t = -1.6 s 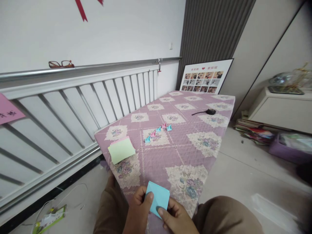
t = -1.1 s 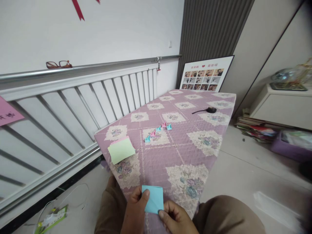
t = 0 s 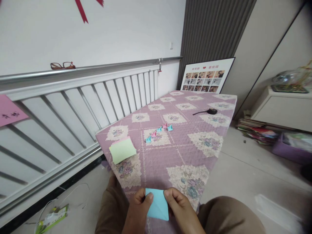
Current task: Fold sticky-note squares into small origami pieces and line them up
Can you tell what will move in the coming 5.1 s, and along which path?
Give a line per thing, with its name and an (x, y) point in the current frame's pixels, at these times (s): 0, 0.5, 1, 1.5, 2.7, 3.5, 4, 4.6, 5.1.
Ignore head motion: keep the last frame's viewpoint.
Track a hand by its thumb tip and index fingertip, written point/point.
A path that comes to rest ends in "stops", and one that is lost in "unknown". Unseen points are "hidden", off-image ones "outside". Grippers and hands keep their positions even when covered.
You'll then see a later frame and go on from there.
light blue sticky note: (157, 204) (152, 193) (155, 189) (156, 189) (163, 199) stops
left hand: (153, 193)/(154, 199) (150, 184)/(149, 191) (149, 182)/(150, 188) (149, 183)/(151, 185) (152, 202)/(152, 205) (155, 194)/(154, 189) (154, 196)/(156, 191) (153, 196)/(156, 193) (151, 198)/(154, 198)
right hand: (164, 190)/(167, 203) (157, 202)/(164, 212) (154, 201)/(156, 208) (151, 197)/(152, 205) (176, 191)/(175, 187) (164, 196)/(162, 184) (165, 197)/(163, 190) (167, 197)/(165, 195) (170, 199)/(167, 199)

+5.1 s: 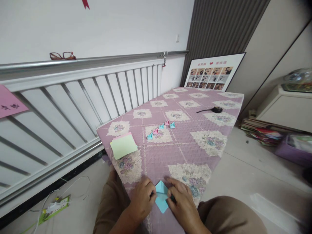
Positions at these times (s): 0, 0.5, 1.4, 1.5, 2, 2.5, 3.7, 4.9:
left hand: (152, 194)/(155, 195) (155, 193)/(155, 194) (150, 194)/(154, 195) (150, 194)/(154, 195) (149, 192)/(152, 195) (151, 192)/(153, 196) (157, 200)/(162, 196) (154, 204)/(160, 195)
right hand: (171, 197)/(168, 197) (168, 194)/(167, 195) (170, 197)/(168, 200) (170, 196)/(168, 199) (169, 194)/(170, 199) (169, 195)/(171, 202) (171, 197)/(172, 204) (161, 210)/(158, 197)

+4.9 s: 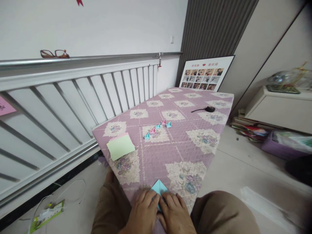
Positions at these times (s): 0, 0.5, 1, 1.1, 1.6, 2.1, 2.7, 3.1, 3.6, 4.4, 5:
left hand: (153, 203)/(158, 194) (163, 225)/(164, 202) (161, 216)/(165, 202) (160, 216)/(165, 202) (157, 218)/(165, 203) (161, 221)/(165, 203) (158, 219)/(159, 201) (156, 220)/(159, 198) (159, 220)/(161, 197) (155, 220)/(164, 202) (157, 220)/(164, 204)
right hand: (159, 209)/(157, 196) (174, 208)/(170, 196) (165, 189)/(163, 186) (166, 189)/(164, 187) (166, 188)/(165, 191) (166, 192)/(164, 193) (163, 196)/(167, 201) (163, 198)/(167, 202) (164, 199)/(165, 202) (173, 198)/(167, 193) (165, 191)/(171, 174)

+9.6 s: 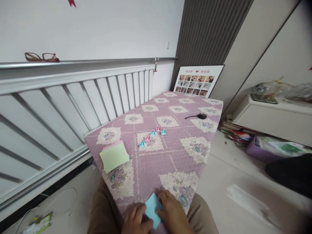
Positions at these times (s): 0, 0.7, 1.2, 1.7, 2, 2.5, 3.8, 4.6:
light blue sticky note: (154, 209) (155, 211) (154, 212) (154, 192) (154, 200) (154, 198) (153, 197) (156, 196)
right hand: (163, 211)/(159, 203) (164, 211)/(157, 195) (161, 209)/(158, 206) (156, 191)/(157, 193) (156, 200)/(158, 203) (161, 203)/(161, 205) (161, 196)/(164, 200) (161, 195)/(164, 200)

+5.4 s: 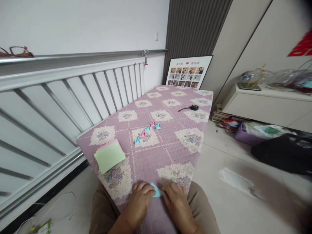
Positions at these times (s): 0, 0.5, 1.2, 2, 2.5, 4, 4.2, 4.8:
light blue sticky note: (156, 191) (154, 189) (153, 186) (155, 188) (154, 190) (150, 190) (150, 190) (151, 177)
left hand: (152, 196)/(159, 193) (149, 193)/(157, 188) (152, 198)/(157, 191) (150, 203)/(154, 192) (147, 208)/(151, 193) (146, 195)/(148, 196) (146, 192)/(148, 195) (145, 184)/(145, 182)
right hand: (163, 191)/(161, 193) (156, 199)/(151, 196) (156, 201)/(152, 197) (154, 208)/(152, 196) (164, 209)/(160, 195) (155, 193)/(153, 194) unknown

